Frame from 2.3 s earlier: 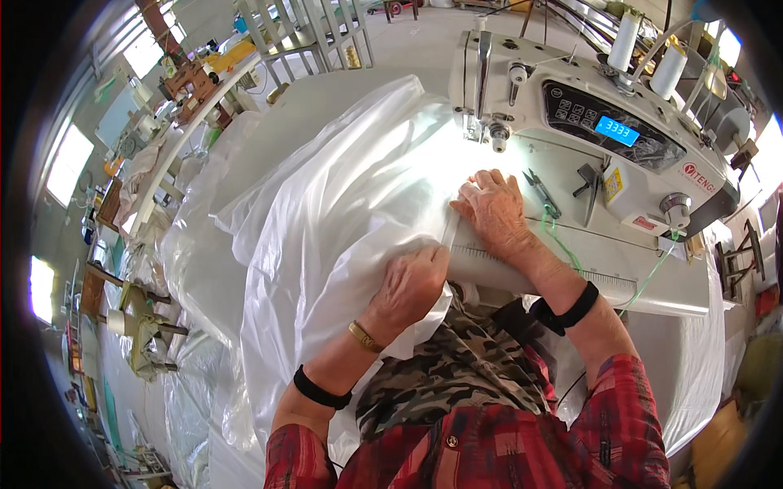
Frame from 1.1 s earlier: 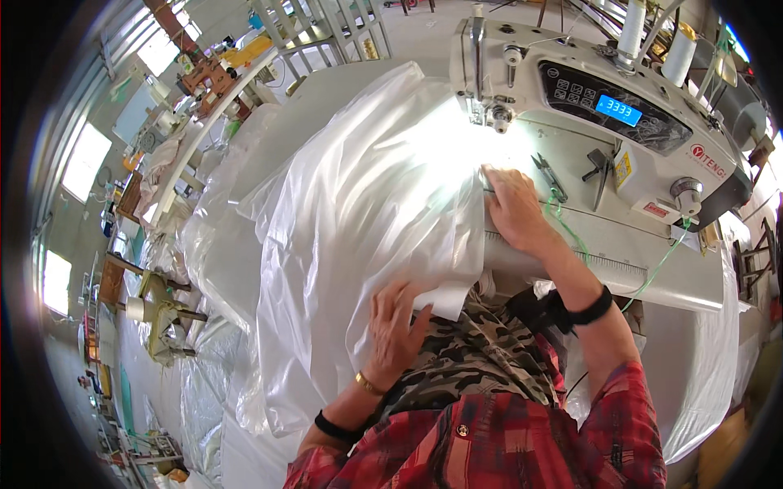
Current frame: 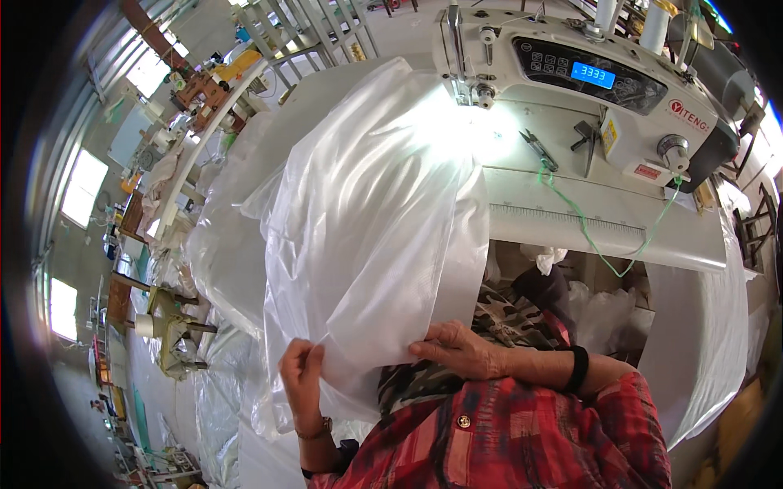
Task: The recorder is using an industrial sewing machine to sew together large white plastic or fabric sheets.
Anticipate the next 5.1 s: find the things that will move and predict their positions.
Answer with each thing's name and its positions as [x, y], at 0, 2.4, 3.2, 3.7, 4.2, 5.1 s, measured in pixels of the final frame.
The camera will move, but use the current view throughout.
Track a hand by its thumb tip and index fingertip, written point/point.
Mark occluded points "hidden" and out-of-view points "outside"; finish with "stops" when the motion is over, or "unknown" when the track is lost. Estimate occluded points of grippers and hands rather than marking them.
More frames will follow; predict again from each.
large white woven plastic sheet: [373, 226] [355, 196] [345, 237] [344, 232] [348, 230] [348, 226]
left hand: [320, 346]/[315, 354] [381, 295]/[387, 286] [414, 328]/[415, 312] [445, 264]/[435, 254] [433, 267]/[433, 257] [423, 262]/[425, 252]
right hand: [414, 354]/[402, 352] [367, 261]/[363, 244] [460, 227]/[452, 217] [457, 229]/[459, 223] [457, 231]/[456, 223] [445, 220]/[446, 212]

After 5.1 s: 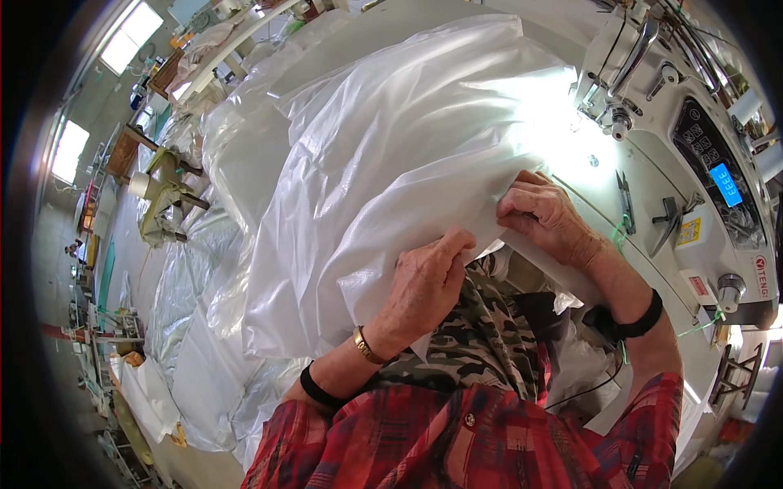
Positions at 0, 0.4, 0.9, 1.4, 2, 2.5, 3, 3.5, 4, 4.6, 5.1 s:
large white woven plastic sheet: [391, 177] [391, 180] [395, 177] [401, 170] [397, 167] [402, 168] [415, 158] [415, 151] [411, 148] [410, 167] [409, 183]
left hand: [457, 257]/[465, 248] [462, 258]/[478, 233] [481, 248]/[478, 233] [476, 234]/[472, 232] [478, 239]/[484, 221] [479, 254]/[495, 238] [492, 264]/[504, 250] [521, 216]/[520, 215] [551, 164]/[546, 166] [494, 268]/[496, 220] [381, 306]/[376, 294]
right hand: [502, 223]/[508, 215] [502, 227]/[505, 211] [500, 230]/[507, 215] [496, 223]/[510, 209] [506, 210]/[519, 196] [530, 178]/[552, 160] [530, 186]/[553, 168] [540, 183]/[564, 158] [560, 182]/[560, 165] [563, 184]/[568, 161] [535, 269]/[536, 264]

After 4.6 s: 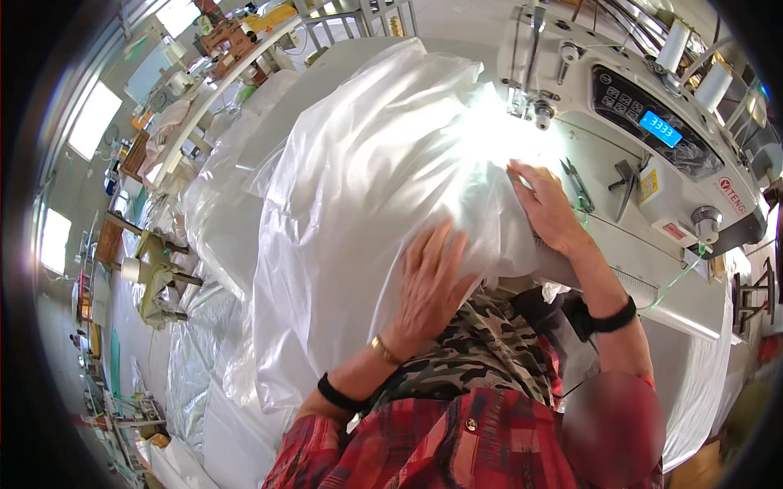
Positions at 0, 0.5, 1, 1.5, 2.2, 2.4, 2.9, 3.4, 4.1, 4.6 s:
large white woven plastic sheet: [373, 208] [378, 222] [386, 226] [386, 224] [375, 230] [371, 229] [375, 235] [397, 159] [324, 161] [332, 96]
left hand: [470, 277]/[459, 234] [381, 338]/[374, 329] [430, 350]/[420, 331] [474, 351]/[457, 332] [466, 297]/[472, 279] [461, 296]/[468, 275] [461, 281]/[470, 273] [409, 196]/[391, 202] [486, 256]/[472, 255] [411, 238]/[410, 236]
right hand: [512, 185]/[513, 163] [508, 268]/[509, 263] [493, 298]/[509, 269] [443, 376]/[439, 366] [487, 282]/[494, 273] [473, 287]/[478, 275] [471, 300]/[472, 281] [432, 271]/[449, 258] [381, 207]/[399, 188] [357, 173]/[368, 161]

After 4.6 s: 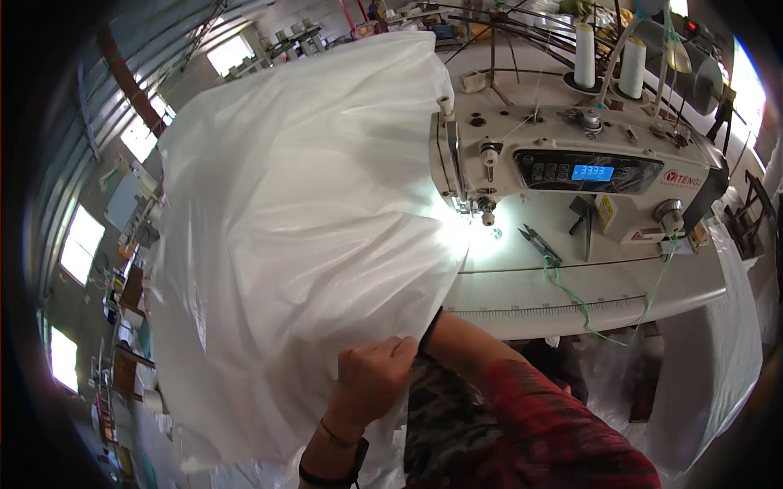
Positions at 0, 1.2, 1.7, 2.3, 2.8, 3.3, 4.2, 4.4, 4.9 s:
large white woven plastic sheet: [306, 238] [313, 329] [325, 334] [330, 339] [331, 344] [331, 346] [339, 350] stops
left hand: [410, 352]/[408, 352] [478, 398]/[478, 384] [439, 363]/[452, 355] [439, 362]/[449, 367] [440, 364]/[458, 366] [438, 364]/[450, 389] [438, 364]/[438, 393] [433, 362]/[436, 394] [426, 361]/[438, 391]
right hand: [349, 294]/[355, 280] [460, 353]/[454, 349] [464, 352]/[456, 351] [465, 353]/[457, 348] [467, 352]/[451, 350] [467, 355]/[450, 352] [462, 364]/[442, 359] stops

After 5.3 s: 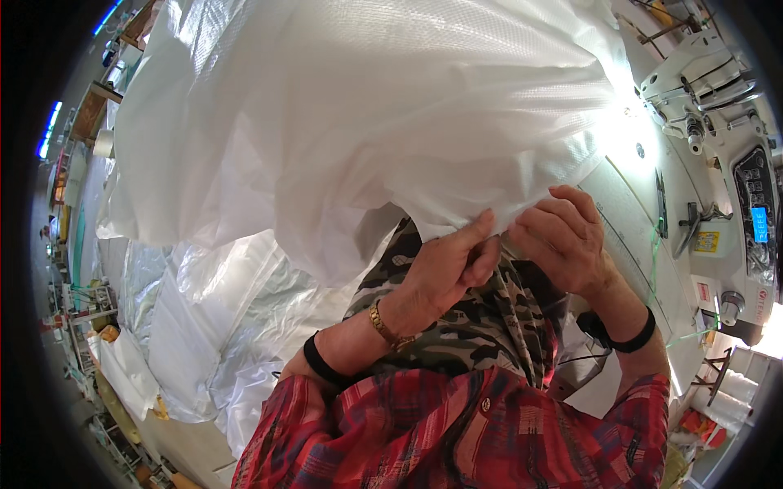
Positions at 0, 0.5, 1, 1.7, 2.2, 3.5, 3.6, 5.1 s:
large white woven plastic sheet: [361, 122] [353, 123] [352, 127] [350, 127] [347, 130] [340, 135] [340, 135] [361, 87]
left hand: [484, 206]/[475, 259] [492, 217]/[479, 249] [491, 206]/[468, 259] [482, 198]/[491, 248] [498, 217]/[488, 267] [499, 214]/[502, 247] [499, 213]/[502, 247] [528, 309]/[545, 268]
right hand: [526, 248]/[516, 230] [527, 241]/[516, 221] [528, 244]/[519, 226] [529, 243]/[523, 238] [527, 243]/[525, 239] [532, 250]/[531, 242] [532, 250]/[531, 243] [525, 256]/[526, 238]

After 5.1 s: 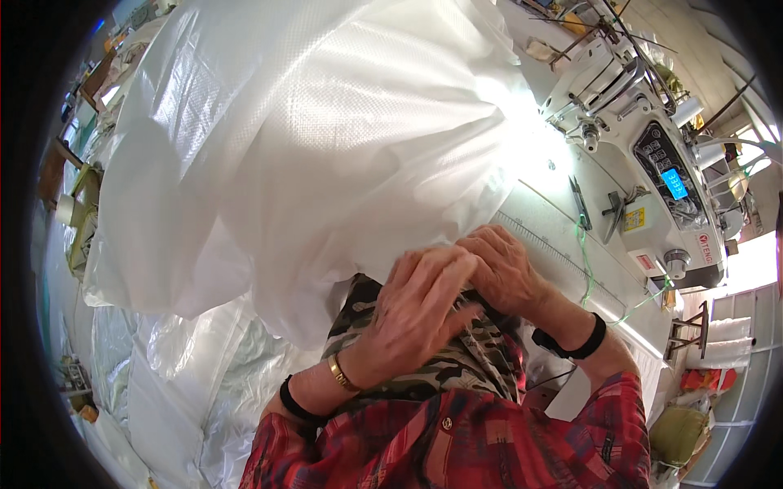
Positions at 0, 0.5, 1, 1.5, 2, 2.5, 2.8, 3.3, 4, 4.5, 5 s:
large white woven plastic sheet: [312, 159] [304, 154] [315, 121] [327, 108] [353, 110] [352, 110] [364, 101] [362, 90] [368, 102] [389, 106] [407, 100]
left hand: [476, 314]/[479, 277] [441, 276]/[445, 262] [450, 277]/[461, 266] [442, 262]/[447, 263] [468, 277]/[471, 281] [468, 278]/[469, 281] [485, 241]/[488, 245] [513, 183]/[524, 179] [499, 189]/[497, 186] [489, 220]/[490, 219] [488, 205]/[497, 200]
right hand: [465, 275]/[462, 260] [491, 226]/[489, 211] [470, 241]/[475, 236] [475, 224]/[493, 212] [496, 199]/[508, 177] [499, 197]/[512, 174] [506, 189]/[519, 167] [521, 175]/[518, 167] [520, 177]/[513, 167] [521, 182]/[514, 173] [514, 190]/[510, 173]

